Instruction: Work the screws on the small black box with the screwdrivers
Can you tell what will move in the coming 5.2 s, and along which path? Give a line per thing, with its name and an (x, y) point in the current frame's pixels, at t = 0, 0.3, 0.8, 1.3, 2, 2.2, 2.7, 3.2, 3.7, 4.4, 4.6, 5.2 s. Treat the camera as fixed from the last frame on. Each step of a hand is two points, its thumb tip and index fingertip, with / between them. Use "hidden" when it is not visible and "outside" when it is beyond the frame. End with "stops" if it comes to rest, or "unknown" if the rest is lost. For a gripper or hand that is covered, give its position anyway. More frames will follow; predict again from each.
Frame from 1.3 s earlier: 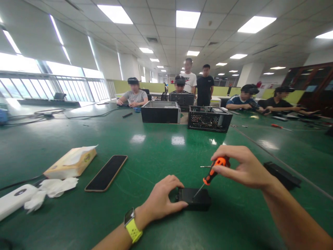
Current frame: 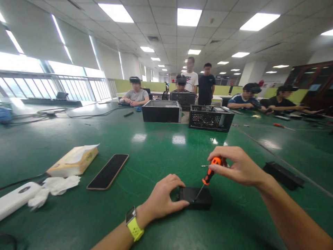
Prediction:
orange-handled screwdriver: (209, 176) (209, 176) (209, 175) (209, 176) (207, 179) (209, 183) (207, 183) (207, 182) (208, 182) (207, 182) (210, 185) (210, 184)
right hand: (210, 168)/(210, 165) (210, 167)/(210, 164) (210, 167)/(210, 165) (210, 169)/(210, 165) (211, 177)/(205, 163) (208, 182)/(206, 168) (209, 182)/(204, 169) (211, 179)/(204, 166) (211, 180)/(203, 164) (213, 181)/(202, 164) (212, 183)/(202, 165) (212, 184)/(204, 167)

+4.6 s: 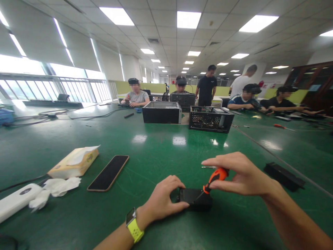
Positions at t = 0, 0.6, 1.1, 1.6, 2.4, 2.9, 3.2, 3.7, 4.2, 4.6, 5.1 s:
orange-handled screwdriver: (209, 185) (210, 185) (207, 168) (209, 177) stops
clear-handled tester screwdriver: hidden hidden hidden (220, 164) (227, 199) (228, 200) (232, 203) (228, 195) (215, 196) (223, 200) (223, 200)
small black box: (195, 199) (195, 199) (195, 199) (195, 198) (196, 198) (196, 198) (196, 198) (195, 199) (189, 193) (190, 198) (226, 151)
left hand: (188, 206)/(186, 192) (188, 206)/(186, 192) (188, 207)/(186, 191) (188, 206)/(186, 192) (188, 203)/(187, 191) (188, 203)/(187, 191) (189, 205)/(187, 191) (188, 205)/(187, 192) (184, 197)/(183, 186) (184, 202)/(184, 189) (172, 177)/(173, 171)
right hand: (211, 185)/(202, 166) (211, 185)/(204, 168) (212, 166)/(214, 164) (224, 165)/(225, 168) (240, 198)/(241, 200) (239, 199)/(241, 202) (241, 204)/(245, 210) (232, 196)/(235, 200) (218, 202)/(219, 204) (215, 202)/(209, 178) (226, 155)/(230, 154)

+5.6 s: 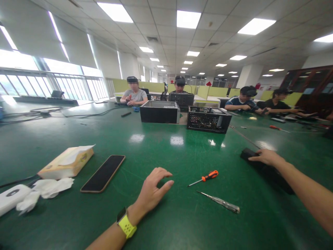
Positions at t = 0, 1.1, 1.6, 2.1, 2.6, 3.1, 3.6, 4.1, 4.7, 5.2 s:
orange-handled screwdriver: (206, 178) (206, 178) (206, 178) (226, 150) (206, 163) (206, 171) (206, 168) (207, 170) (206, 163) (205, 162)
small black box: (253, 158) (255, 166) stops
small black box: (278, 181) (272, 189) (182, 197) (183, 198) (185, 197) (185, 198) (186, 198) (186, 199) (185, 191) (184, 190)
left hand: (172, 181)/(173, 178) (180, 192)/(178, 182) (182, 211)/(183, 190) (180, 206)/(183, 190) (180, 204)/(183, 190) (181, 205)/(183, 190) (180, 205)/(182, 190) (180, 205)/(182, 190) (181, 194)/(181, 182) (181, 193)/(182, 181)
right hand: (250, 157)/(256, 156) (268, 193)/(262, 192) (202, 192)/(197, 175) (226, 143)/(225, 141) (206, 154)/(206, 154) (205, 162)/(208, 161) (213, 162)/(206, 154) (212, 164)/(207, 156) (210, 159)/(206, 152) (208, 156)/(206, 150)

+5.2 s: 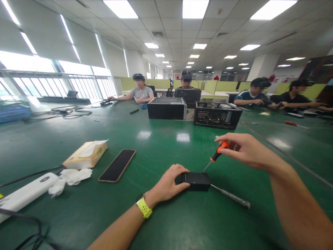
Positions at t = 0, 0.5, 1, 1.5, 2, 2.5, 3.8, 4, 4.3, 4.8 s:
orange-handled screwdriver: (215, 156) (217, 161) (214, 157) (215, 159) (209, 163) (208, 163) (209, 169) (204, 166) stops
right hand: (218, 150)/(216, 145) (217, 152)/(216, 147) (217, 152)/(212, 143) (213, 152)/(209, 142) (210, 154)/(208, 151) (208, 154)/(206, 151) (208, 164)/(203, 152) (210, 162)/(202, 151) stops

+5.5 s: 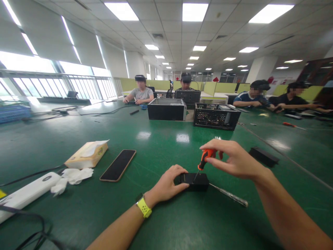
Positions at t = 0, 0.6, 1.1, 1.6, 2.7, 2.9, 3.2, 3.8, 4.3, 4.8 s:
orange-handled screwdriver: (202, 164) (207, 168) (202, 165) (206, 166) (217, 165) (215, 169) stops
clear-handled tester screwdriver: (229, 195) (229, 195) (229, 195) (229, 195) (229, 195) (227, 196) (224, 191) (216, 183) (225, 194) (225, 193)
small black box: (194, 182) (194, 182) (194, 182) (194, 182) (193, 183) (193, 182) (194, 182) (195, 182) (193, 180) (223, 163)
left hand: (189, 185)/(190, 175) (189, 186)/(190, 175) (189, 186)/(190, 175) (188, 186)/(189, 175) (188, 186)/(188, 175) (188, 186)/(189, 175) (189, 186)/(189, 175) (189, 185)/(189, 175) (186, 182)/(186, 171) (177, 166)/(176, 160)
right hand: (208, 160)/(202, 152) (207, 163)/(203, 153) (208, 161)/(202, 153) (207, 162)/(202, 153) (225, 175)/(225, 171) (231, 200)/(232, 199) (228, 193)/(231, 199) (215, 182)/(216, 187) (224, 192)/(224, 188) (223, 172)/(224, 169)

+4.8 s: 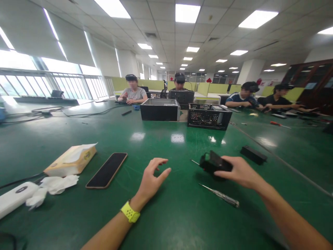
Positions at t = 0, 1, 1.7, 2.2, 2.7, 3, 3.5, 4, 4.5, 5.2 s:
orange-handled screwdriver: (209, 169) (209, 169) (209, 169) (207, 167) (205, 156) (204, 157) (208, 161) (210, 165) (209, 163) (212, 166)
small black box: (254, 155) hidden (187, 188) stops
small black box: (215, 164) (284, 185) stops
left hand: (170, 169)/(170, 163) (175, 174)/(175, 169) (183, 194)/(182, 180) (184, 192)/(184, 179) stops

